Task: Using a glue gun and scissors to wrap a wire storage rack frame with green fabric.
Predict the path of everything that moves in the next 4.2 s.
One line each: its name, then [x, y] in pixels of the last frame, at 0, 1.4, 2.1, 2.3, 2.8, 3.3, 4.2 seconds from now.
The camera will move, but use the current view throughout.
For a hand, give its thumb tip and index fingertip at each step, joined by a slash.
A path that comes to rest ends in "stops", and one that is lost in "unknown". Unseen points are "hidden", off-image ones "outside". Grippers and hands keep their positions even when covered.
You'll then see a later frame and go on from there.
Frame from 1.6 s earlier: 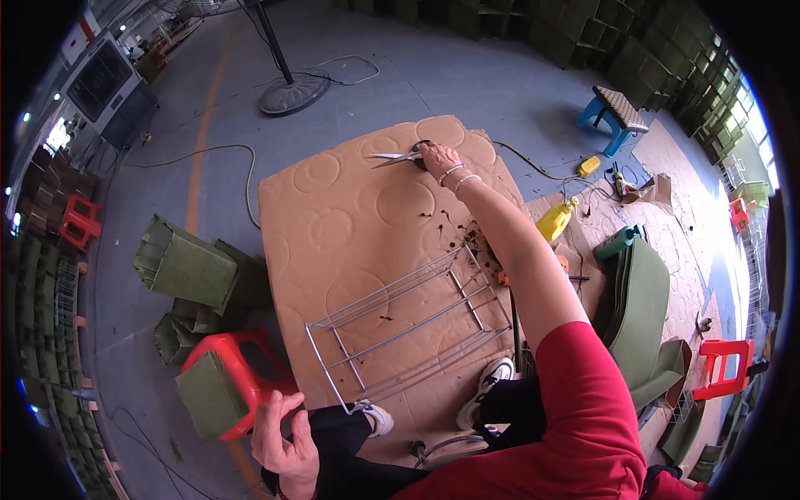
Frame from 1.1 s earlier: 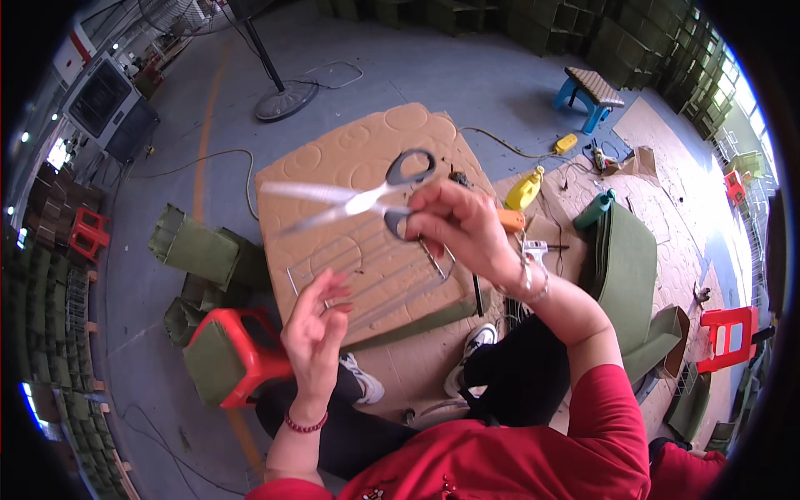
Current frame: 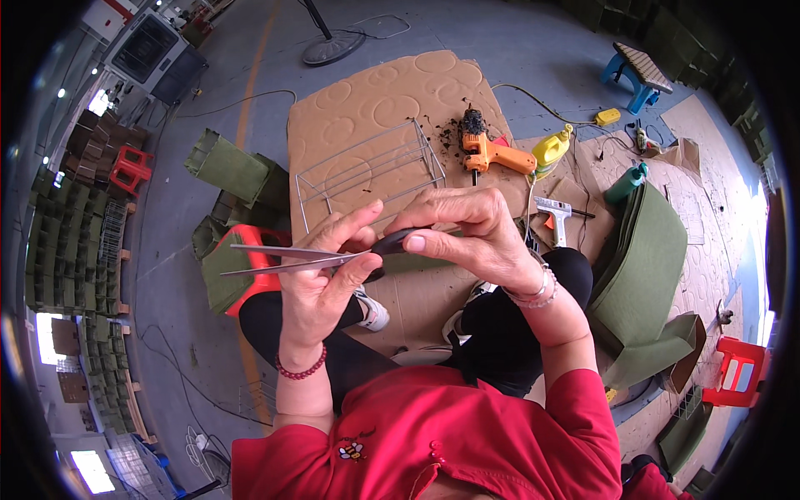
black-handled scissors: [340, 259] [362, 224] [373, 213] [347, 176] [366, 157] [386, 160] [379, 252]
left hand: [382, 259]/[371, 205] [387, 261]/[405, 216] [392, 243]/[411, 204] [374, 189]/[388, 158] [385, 151]/[405, 142] [404, 154]/[426, 145] [392, 242]/[425, 222]
right hand: [404, 242]/[394, 227] [421, 247]/[416, 250] [423, 229]/[420, 243] [445, 185]/[436, 184] [446, 186]/[433, 185] [474, 172]/[459, 176] [484, 141]/[475, 166]

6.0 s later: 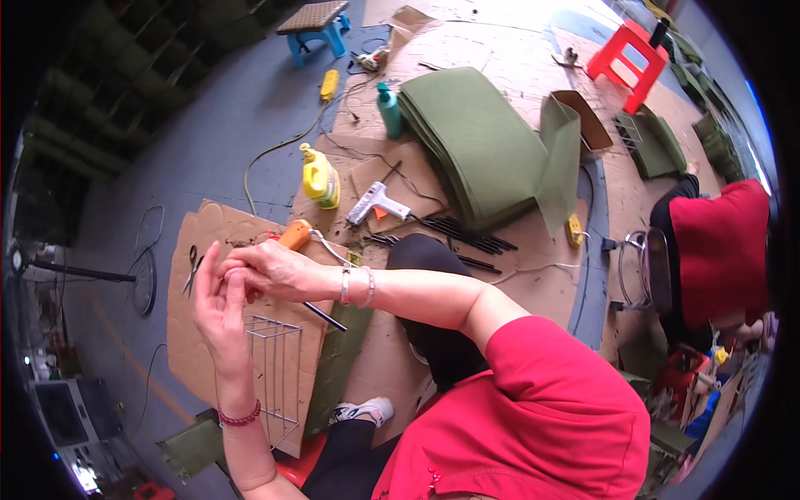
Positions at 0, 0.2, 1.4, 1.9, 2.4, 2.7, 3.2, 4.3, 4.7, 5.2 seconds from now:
green fabric sheet: [559, 160] [559, 160] [550, 131] [584, 222] [148, 135] [215, 382] [238, 432] [213, 446] stops
orange glue gun: [282, 240] [282, 240] [282, 240] [282, 240] [282, 240] [282, 240] [282, 240] [282, 240] [283, 245] [263, 231]
left hand: [240, 269]/[235, 243] [273, 312]/[242, 295] [264, 405]/[251, 391] [266, 419]/[254, 409] [220, 444]/[203, 424] [181, 424]/[179, 420] [224, 483]/[204, 482] outside [222, 496]/[204, 499] [222, 491]/[204, 496]
right hand: [236, 279]/[238, 280] [304, 251]/[300, 251] [577, 134]/[581, 131] [551, 196]/[555, 192] [166, 235]/[154, 223] [230, 446]/[214, 443] [312, 247]/[308, 236] [308, 250]/[308, 235] [309, 234]/[294, 222] [293, 227]/[276, 209]

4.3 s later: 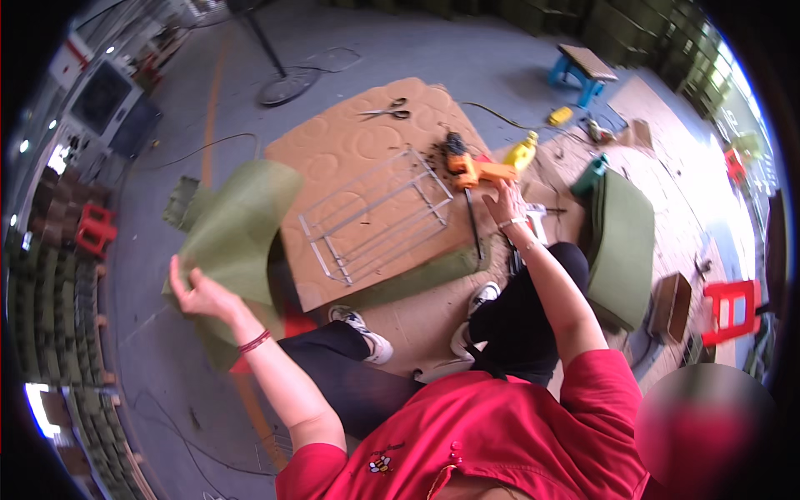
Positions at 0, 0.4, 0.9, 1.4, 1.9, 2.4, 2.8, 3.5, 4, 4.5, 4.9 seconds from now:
green fabric sheet: [238, 237] [237, 242] [235, 247] [273, 233] [301, 208] [288, 206] stops
orange glue gun: [469, 167] [471, 174] [464, 152] [558, 203] [430, 308] [388, 322] [384, 320] [384, 316] [385, 317] [388, 314] [391, 313]
left hand: [193, 276]/[175, 260] [202, 277]/[182, 261] [203, 274]/[181, 260] [246, 230]/[242, 210] [303, 216]/[296, 209] [309, 216]/[307, 213] stops
right hand: [483, 195]/[492, 187] [492, 187]/[491, 170] [483, 172]/[486, 150] [546, 210]/[529, 193] [437, 331]/[425, 311] [396, 340]/[393, 332] [392, 337]/[394, 330] [393, 333]/[396, 325] [393, 336]/[395, 327] [395, 331]/[398, 323] [398, 331]/[399, 322]

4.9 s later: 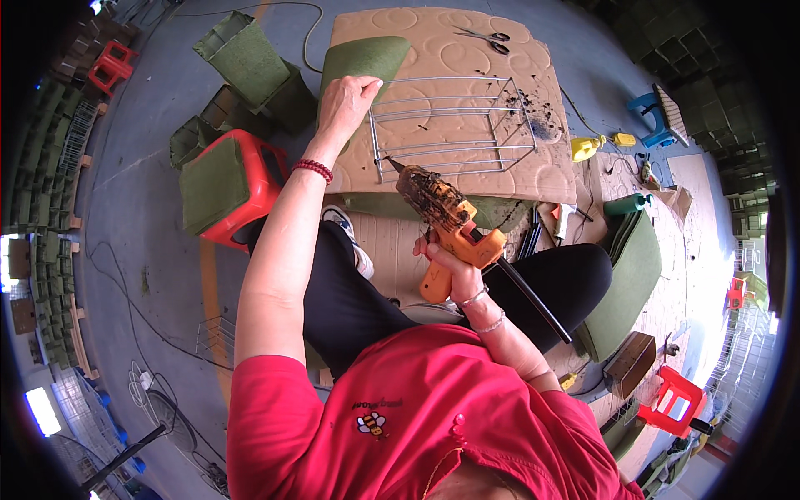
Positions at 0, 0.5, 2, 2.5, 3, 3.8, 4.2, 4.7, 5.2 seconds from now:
orange glue gun: [452, 224] [455, 222] [482, 222] [487, 224] [495, 224] [510, 222] [517, 225] [521, 225] [528, 225]
right hand: [429, 247]/[432, 238] [432, 246]/[433, 235] [456, 246]/[459, 228] [464, 245]/[466, 228] [471, 243]/[475, 227] [486, 238]/[488, 230] [492, 240]/[493, 233] [495, 237]/[496, 227] [504, 235]/[504, 226]

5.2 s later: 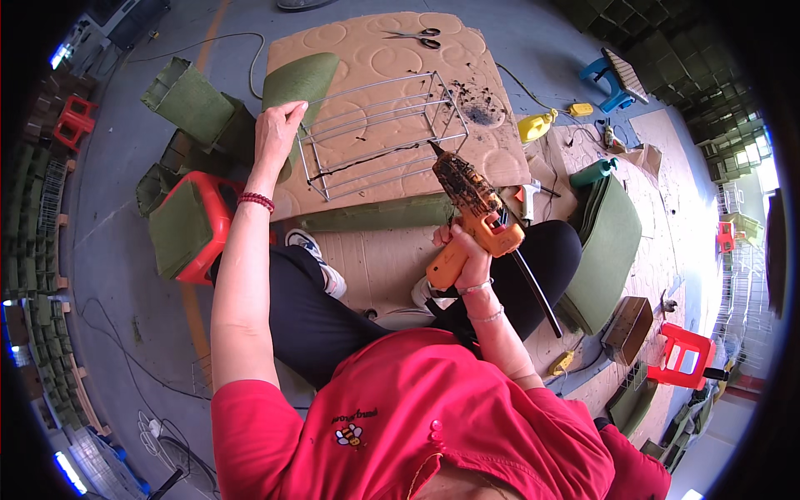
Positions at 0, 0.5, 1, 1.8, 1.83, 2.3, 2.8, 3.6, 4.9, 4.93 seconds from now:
orange glue gun: [478, 214] [460, 215] [475, 212] [465, 213] [468, 213] [489, 209] [500, 206] [495, 208] [390, 228] [388, 229]
right hand: [454, 229]/[453, 220] [441, 234]/[441, 227] [451, 229]/[451, 223] [443, 230]/[444, 223] [443, 229]/[444, 223] [466, 222]/[465, 221] [474, 219]/[475, 214] [472, 221]/[471, 219] [370, 258]/[373, 254] [370, 257]/[373, 253]

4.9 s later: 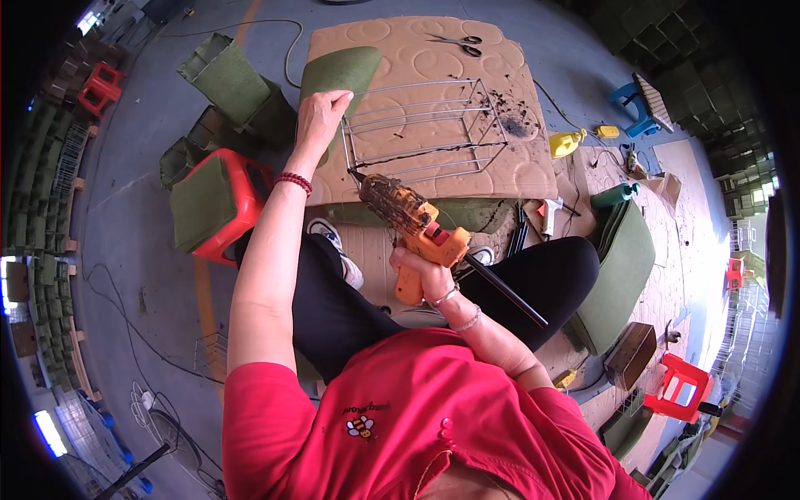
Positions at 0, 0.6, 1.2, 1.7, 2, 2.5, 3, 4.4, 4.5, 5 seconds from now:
green fabric sheet: [338, 77] [340, 79] [336, 71] [322, 72] [328, 66] outside [386, 80] [388, 99] [388, 103] [399, 120]
orange glue gun: [416, 227] [427, 230] [546, 169] [526, 186] stops
left hand: [350, 94]/[347, 93] [347, 99]/[344, 96] [327, 90]/[325, 85] [267, 62]/[267, 45] [274, 60]/[277, 44] outside [332, 55]/[333, 42] [325, 78]/[313, 61] [320, 75]/[312, 60] [326, 89]/[323, 80]
right hand: [397, 253]/[400, 250] [407, 256]/[411, 246] [532, 187]/[550, 181] [499, 102]/[503, 97] [427, 23]/[420, 35] outside [507, 61]/[501, 62] [503, 96]/[500, 92] [502, 100]/[501, 97] [503, 143]/[510, 150]

